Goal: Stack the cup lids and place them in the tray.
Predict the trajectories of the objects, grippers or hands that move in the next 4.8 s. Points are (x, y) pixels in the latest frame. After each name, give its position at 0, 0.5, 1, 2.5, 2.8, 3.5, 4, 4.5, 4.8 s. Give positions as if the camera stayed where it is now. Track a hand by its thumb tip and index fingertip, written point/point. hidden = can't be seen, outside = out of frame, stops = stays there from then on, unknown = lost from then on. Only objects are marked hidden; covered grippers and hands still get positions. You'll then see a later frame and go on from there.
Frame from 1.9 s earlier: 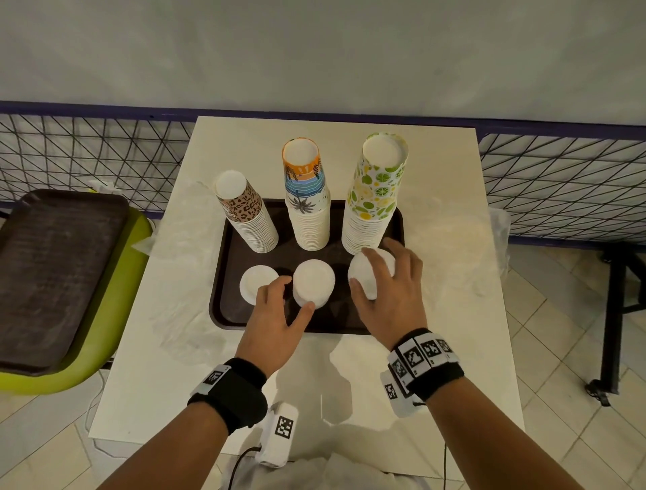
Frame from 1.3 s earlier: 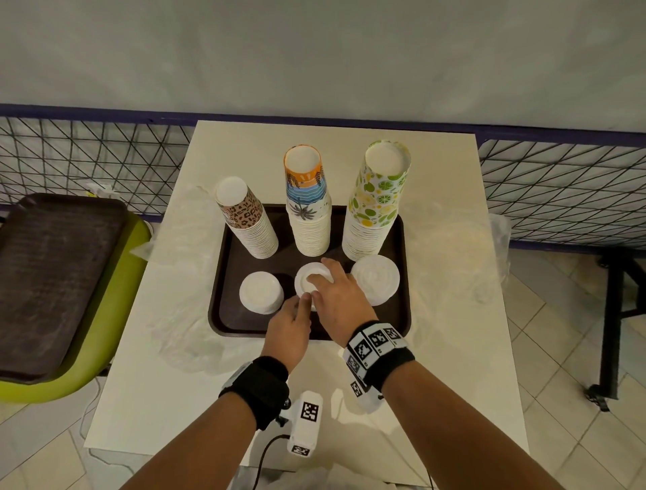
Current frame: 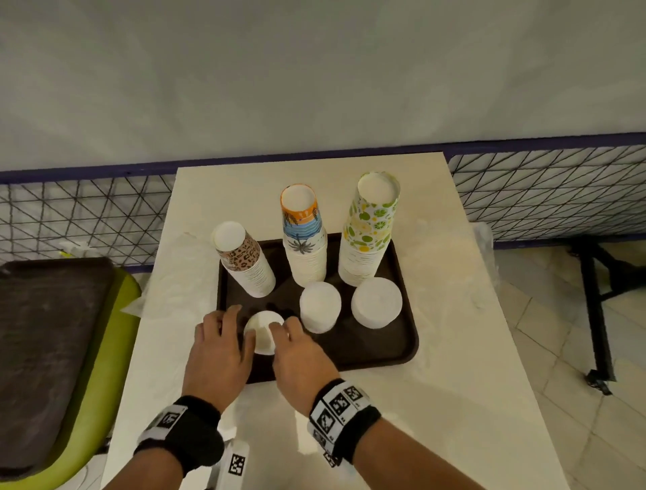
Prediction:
stack of small white lids: (263, 331) (266, 320) (261, 322) (259, 319) (262, 314) (267, 315) stops
left hand: (248, 334)/(235, 312) (258, 324)/(255, 306) (257, 328)/(249, 314) (247, 321)/(245, 309) (248, 313)/(249, 304) (250, 310)/(250, 302) (249, 310)/(246, 302) (234, 338)/(238, 342) (298, 350)/(292, 335)
right hand: (279, 358)/(273, 320) (269, 342)/(271, 310) (264, 332)/(278, 303) (268, 324)/(280, 298) (269, 326)/(285, 300) (302, 316)/(313, 275) (297, 317)/(312, 278) (346, 328)/(352, 305) (354, 348)/(365, 340)

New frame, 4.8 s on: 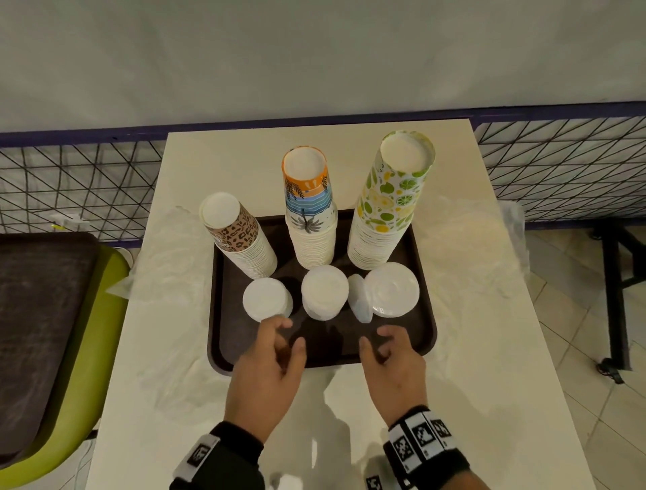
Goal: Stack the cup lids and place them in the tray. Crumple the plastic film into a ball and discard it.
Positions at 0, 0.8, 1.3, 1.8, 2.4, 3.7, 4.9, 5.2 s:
single white cup lid: (359, 298) (386, 313) (424, 293) (424, 287) (421, 287) hidden hidden hidden
clear plastic film: (471, 258) (471, 258) (471, 258) (471, 258) (471, 258) (474, 319) (482, 327) (519, 327)
left hand: (302, 344)/(295, 327) (329, 313)/(318, 282) (372, 309)/(372, 317) (382, 296)/(387, 298) (377, 295)/(388, 312) (434, 346)/(440, 318) (428, 348)/(432, 321) (428, 347)/(434, 320)
right hand: (365, 341)/(378, 332) (380, 333)/(384, 342) (427, 295)/(425, 303) (410, 276)/(412, 261) (410, 279)/(395, 272) (463, 285)/(461, 288) (481, 302)/(470, 304) (553, 281)/(550, 297)

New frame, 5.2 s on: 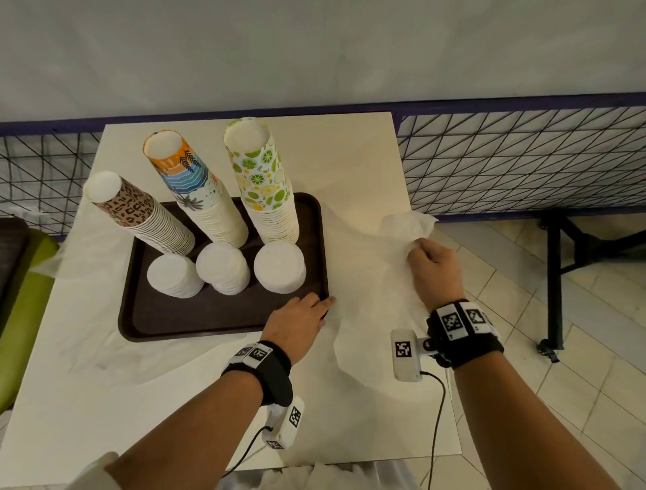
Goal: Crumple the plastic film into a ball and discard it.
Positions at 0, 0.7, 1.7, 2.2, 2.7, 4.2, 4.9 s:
clear plastic film: (384, 293) (385, 311) (218, 332) (102, 329) (122, 277) (104, 345) outside
clear plastic film: (93, 293) (93, 293) (93, 293) (93, 293) (90, 258) (74, 324) outside
left hand: (322, 317)/(332, 293) (384, 349)/(349, 255) (211, 339)/(208, 317) (100, 354)/(53, 286) (94, 283)/(94, 264) (79, 357)/(86, 349) outside
right hand: (412, 252)/(408, 266) (412, 291)/(408, 306) (212, 363)/(214, 335) (152, 339)/(150, 321) (159, 346)/(157, 339) (146, 337)/(155, 335) (146, 338)/(155, 331)

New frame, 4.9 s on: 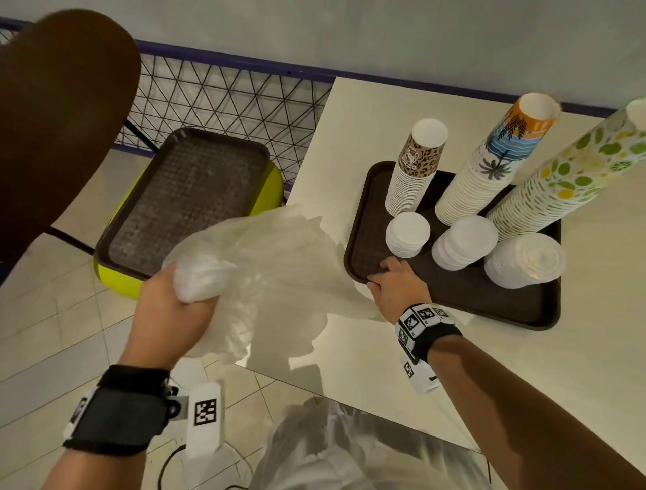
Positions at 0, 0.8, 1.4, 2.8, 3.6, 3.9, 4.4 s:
clear plastic film: (202, 278) (319, 258) (354, 227) (336, 229) hidden hidden hidden
clear plastic film: (264, 278) (328, 294) (347, 266) (336, 266) (320, 273) (302, 249) (292, 232)
left hand: (220, 279)/(218, 279) (314, 265)/(308, 259) (337, 235)/(334, 239) (349, 222)/(343, 222) (295, 211)/(292, 221) (290, 218)/(276, 230) (254, 202)/(249, 217)
right hand: (370, 285)/(370, 280) (343, 265)/(348, 234) (356, 257)/(352, 238) (348, 274)/(350, 238) (349, 265)/(358, 234) (347, 266)/(358, 235) (341, 269)/(354, 236)

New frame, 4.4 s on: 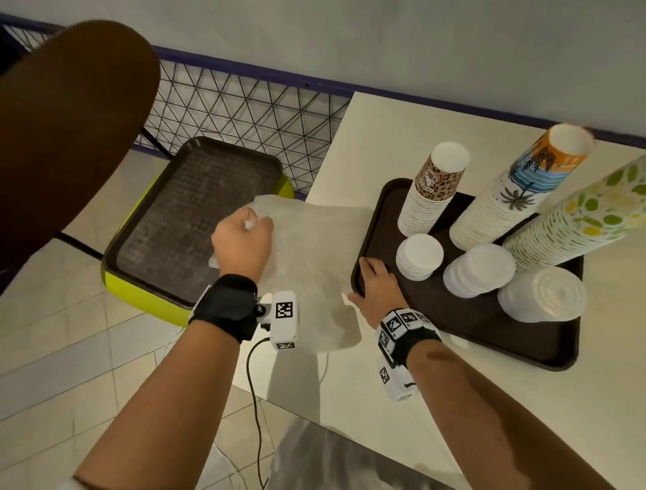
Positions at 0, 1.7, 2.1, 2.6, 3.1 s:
clear plastic film: hidden (422, 265) (506, 240) (598, 328) outside
clear plastic film: (301, 258) (425, 315) (494, 253) (576, 345) outside
left hand: (264, 223)/(258, 238) (449, 296)/(460, 269) (444, 259)/(463, 212) (594, 325)/(598, 301) outside
right hand: (350, 293)/(365, 258) (430, 269)/(423, 241) (497, 261)/(488, 249) (607, 347)/(585, 324) outside

